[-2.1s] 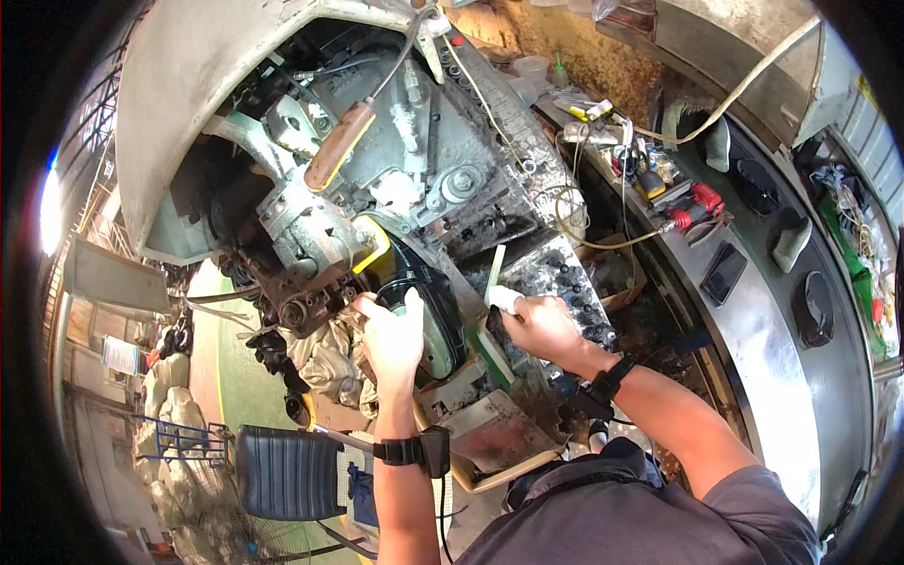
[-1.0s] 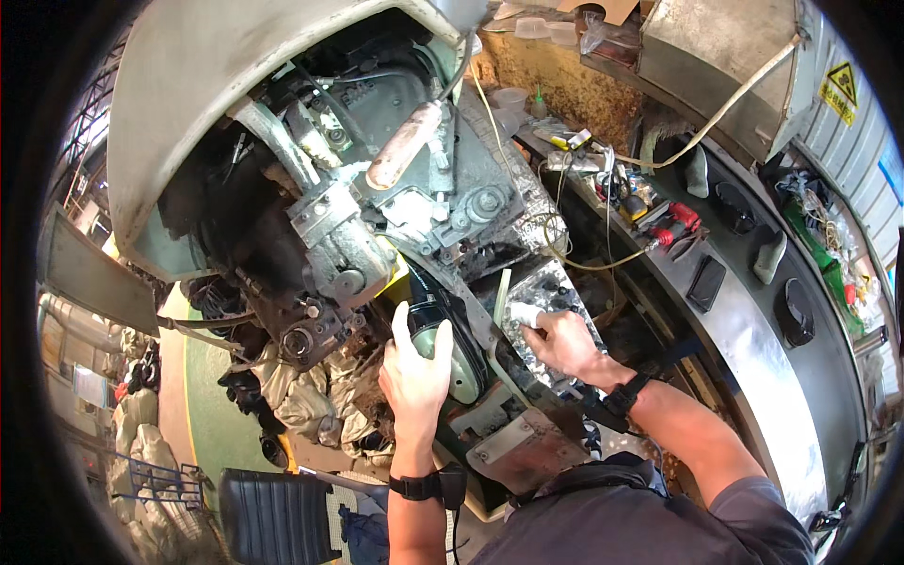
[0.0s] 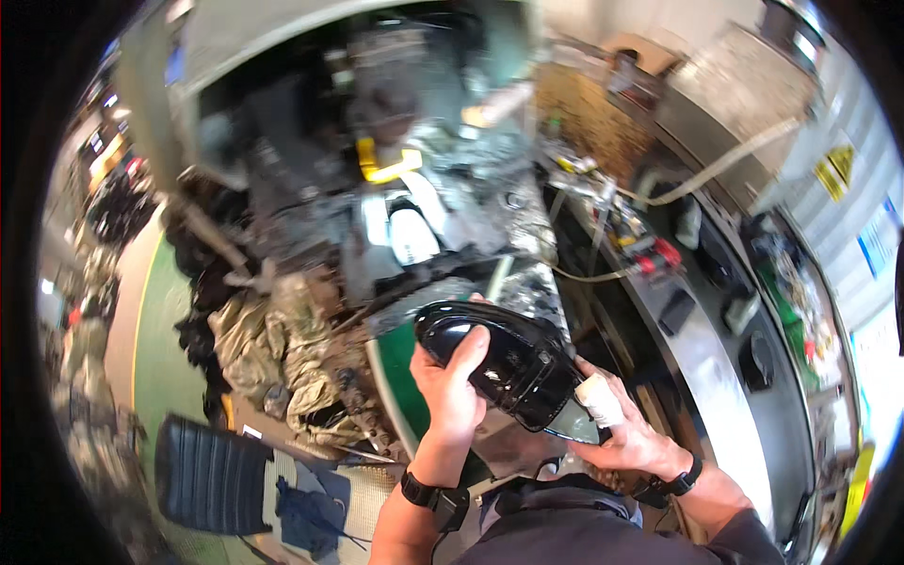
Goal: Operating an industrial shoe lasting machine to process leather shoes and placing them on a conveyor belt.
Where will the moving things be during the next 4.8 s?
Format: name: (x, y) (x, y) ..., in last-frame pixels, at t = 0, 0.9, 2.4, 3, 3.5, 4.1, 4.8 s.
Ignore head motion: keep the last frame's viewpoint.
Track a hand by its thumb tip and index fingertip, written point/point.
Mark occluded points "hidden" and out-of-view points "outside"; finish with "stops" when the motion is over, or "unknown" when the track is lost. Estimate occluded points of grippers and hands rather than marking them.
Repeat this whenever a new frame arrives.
black patent shoe on green last: (506, 364) (803, 494) stops
black leather shoe upper: (757, 360) (757, 360) (735, 438) (738, 445) (718, 410) (699, 417) (688, 414)
green shoe last: (742, 311) (742, 311) (745, 343) (740, 396) (729, 428) (710, 443) (701, 447)
left hand: (476, 331)/(460, 302) (641, 379)/(631, 364) (713, 348)/(733, 338) (699, 451)/(708, 453) (734, 371)/(727, 382) (716, 374)/(708, 375) (723, 379)/(716, 369)
right hand: (572, 442)/(574, 388) (775, 464)/(770, 462) (731, 474)/(732, 471) (754, 484)/(744, 475) (696, 468)/(707, 456) (690, 457)/(717, 444) (726, 438)/(723, 433)

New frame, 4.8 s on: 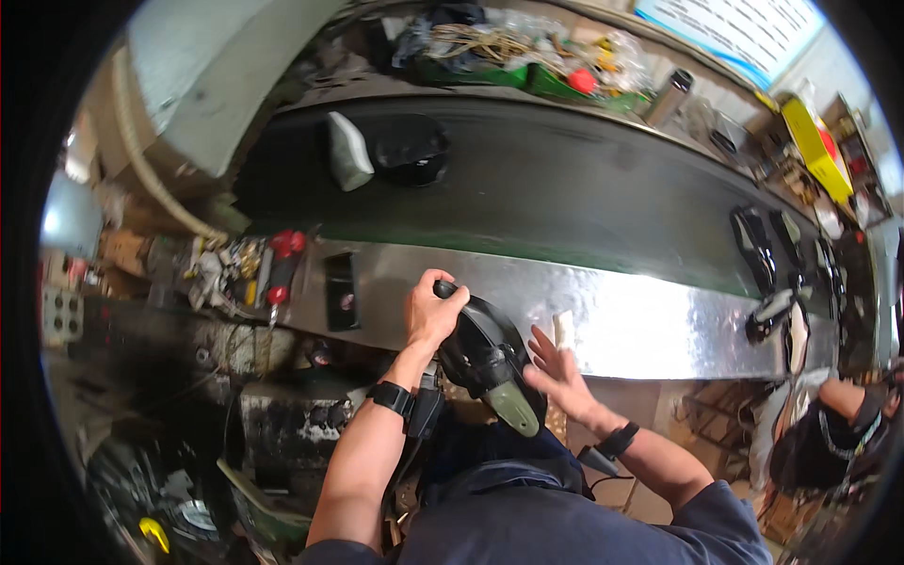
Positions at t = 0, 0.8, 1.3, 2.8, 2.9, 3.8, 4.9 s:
black leather shoe upper: (480, 346) (251, 517) (225, 501) (240, 495) (240, 495) (240, 469) (229, 509)
green shoe last: (508, 401) (288, 562) (254, 540) (268, 530) (268, 530) (296, 484) (248, 533)
left hand: (465, 291)/(449, 284) (199, 549)/(203, 539) (231, 551)/(229, 540) (236, 537)/(231, 522) (233, 537)/(229, 522) (362, 549)/(361, 544) (246, 537)/(214, 553)
right hand: (527, 375)/(540, 332) (233, 528)/(239, 526) (221, 516)/(213, 508) (215, 502)/(216, 501) (215, 501)/(218, 501) (288, 400)/(292, 386) (253, 498)/(258, 485)

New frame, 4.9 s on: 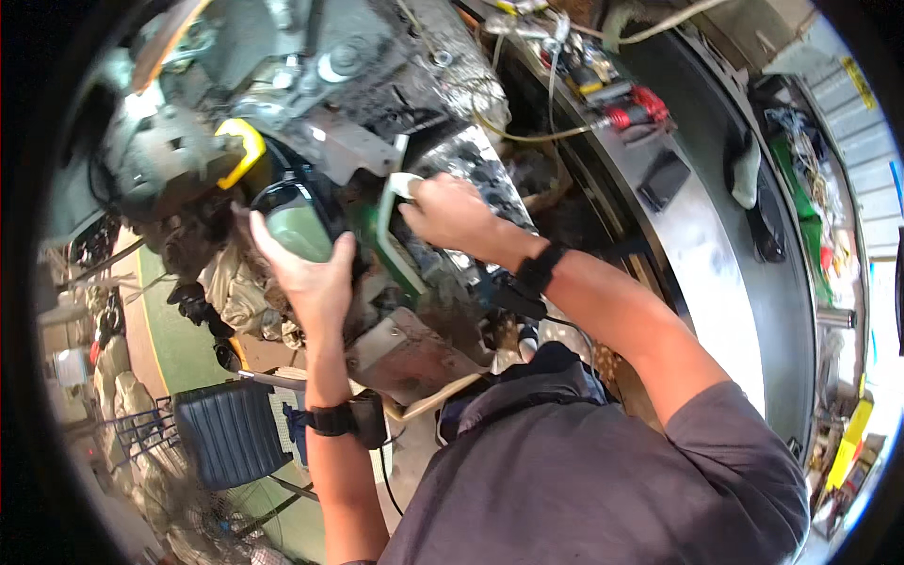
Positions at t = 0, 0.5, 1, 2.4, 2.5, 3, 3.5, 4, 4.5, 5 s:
black leather shoe upper: (290, 191) (287, 198) (289, 198) (289, 192) (285, 184) (278, 192) (500, 258) (774, 384) (784, 416) (784, 416)
green shoe last: (299, 233) (288, 237) (291, 235) (301, 243) (291, 236) (321, 225) (583, 327) (780, 376) (789, 408) (789, 408)
black leather shoe upper: (766, 223) (766, 223) (766, 223) (766, 223) (766, 223) (766, 223) (766, 223) (766, 223) (777, 267) (765, 294)
left hand: (343, 236)/(256, 212) (339, 236)/(253, 217) (339, 235)/(252, 217) (279, 230)/(262, 211) (269, 232)/(263, 210) (246, 223)/(249, 214) (465, 204)/(486, 191) (602, 305)/(594, 294) (604, 306)/(593, 293) (702, 298)/(699, 282)
right hand: (406, 207)/(421, 203) (408, 211)/(413, 208) (406, 209)/(412, 205) (320, 283)/(342, 238) (325, 289)/(324, 234) (339, 308)/(338, 222) (582, 378)/(625, 315) (786, 397)/(777, 394) (785, 284)/(772, 290) (776, 336)/(773, 327)

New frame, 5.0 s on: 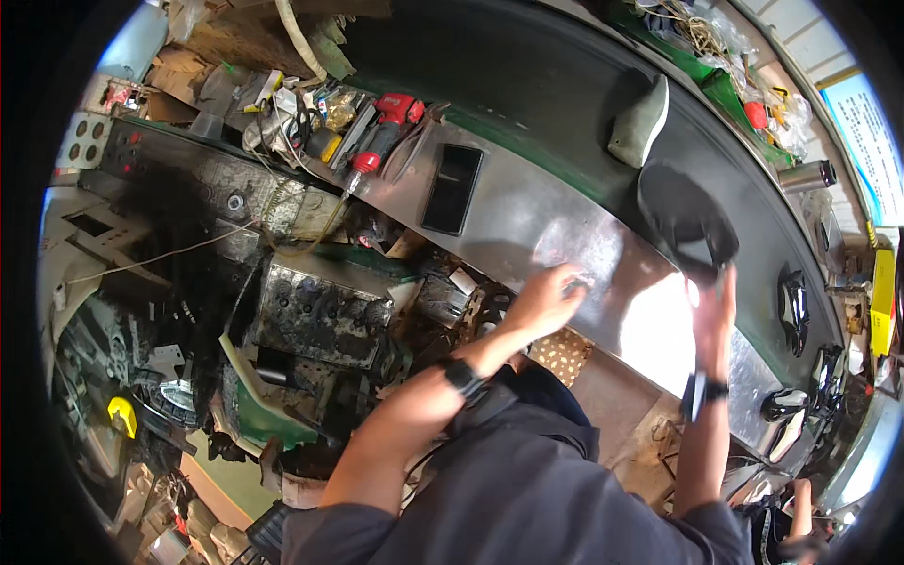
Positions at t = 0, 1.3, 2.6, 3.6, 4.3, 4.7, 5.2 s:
black leather shoe upper: (686, 223) (687, 321) (614, 313) (254, 474) (182, 426) (179, 415) (182, 411)
green shoe last: (638, 123) (628, 285) (605, 364) (314, 518) (221, 459) (221, 450) (223, 443)
left hand: (579, 291)/(574, 267) (602, 369)/(621, 363) (609, 256)/(588, 236) (190, 421)/(200, 408) (207, 440)/(213, 428) (211, 428)/(217, 414) (217, 417)/(223, 405)
right hand: (721, 274)/(716, 257) (695, 376)/(689, 362) (576, 379)/(620, 344) (276, 430)/(278, 426) (199, 394)/(201, 386) (202, 387)/(201, 383) (202, 382)/(200, 374)

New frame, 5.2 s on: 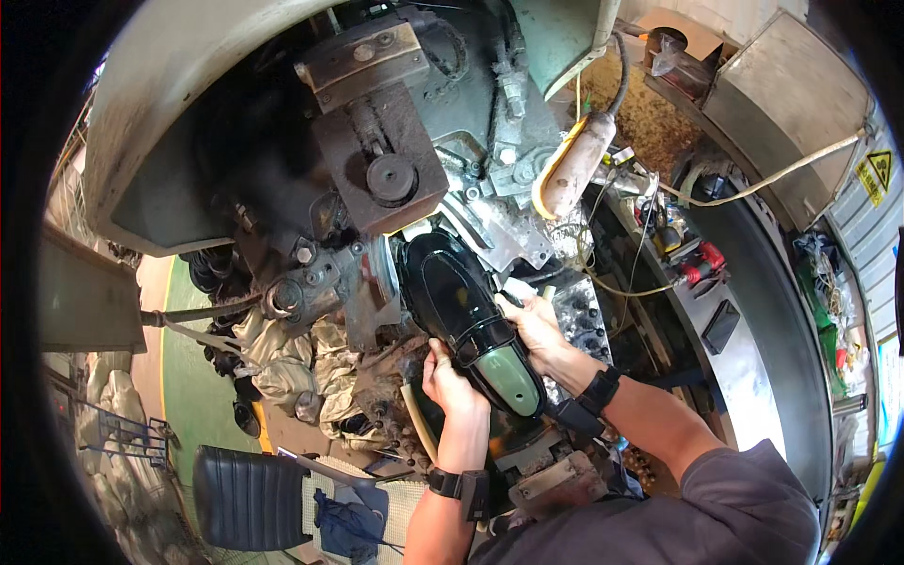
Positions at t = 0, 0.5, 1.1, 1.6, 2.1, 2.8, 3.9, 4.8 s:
black leather shoe upper: (452, 297) (457, 303) (459, 301) (459, 301) (459, 301) (471, 319) (473, 320) (479, 320)
green shoe last: (504, 374) (506, 375) (507, 373) (507, 373) (507, 373) (498, 360) stops
left hand: (428, 341)/(442, 336) (429, 337)/(442, 332) (413, 351)/(423, 346) (408, 439)/(420, 442) (380, 410)/(371, 394) (525, 359)/(445, 329) (512, 345)/(447, 317) (502, 335)/(453, 318)
right hand: (494, 298)/(491, 289) (493, 292)/(488, 286) (513, 293)/(506, 297) (636, 326)/(628, 332) (567, 333)/(563, 330) (554, 358)/(565, 355) stops

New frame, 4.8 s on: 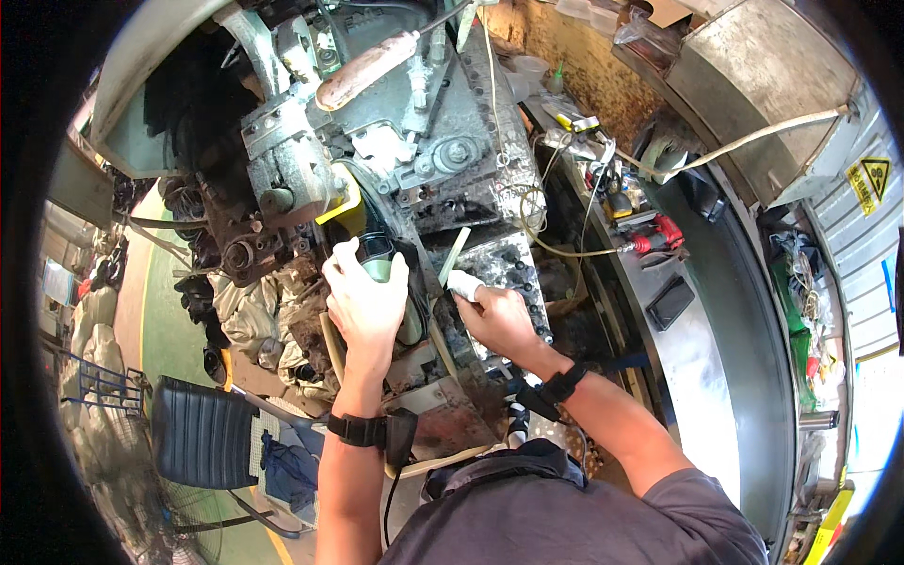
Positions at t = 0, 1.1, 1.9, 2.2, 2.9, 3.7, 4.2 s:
black leather shoe upper: (373, 243) (365, 228) (562, 418) (677, 416) (754, 430) (715, 394) (710, 387)
green shoe last: (381, 275) (385, 274) (559, 435) (714, 414) (773, 402) (727, 405) (717, 411)
left hand: (396, 261)/(352, 240) (326, 304)/(332, 291) (491, 334)/(566, 330) (653, 309)/(659, 320) (750, 427)/(751, 424) (703, 348)/(700, 363) (700, 353)/(693, 359)
right hand: (460, 299)/(470, 299) (391, 316)/(412, 268) (624, 430)/(586, 420) (721, 442)/(703, 422) (767, 440)/(778, 415) (739, 413)/(741, 409) (725, 414)/(725, 417)

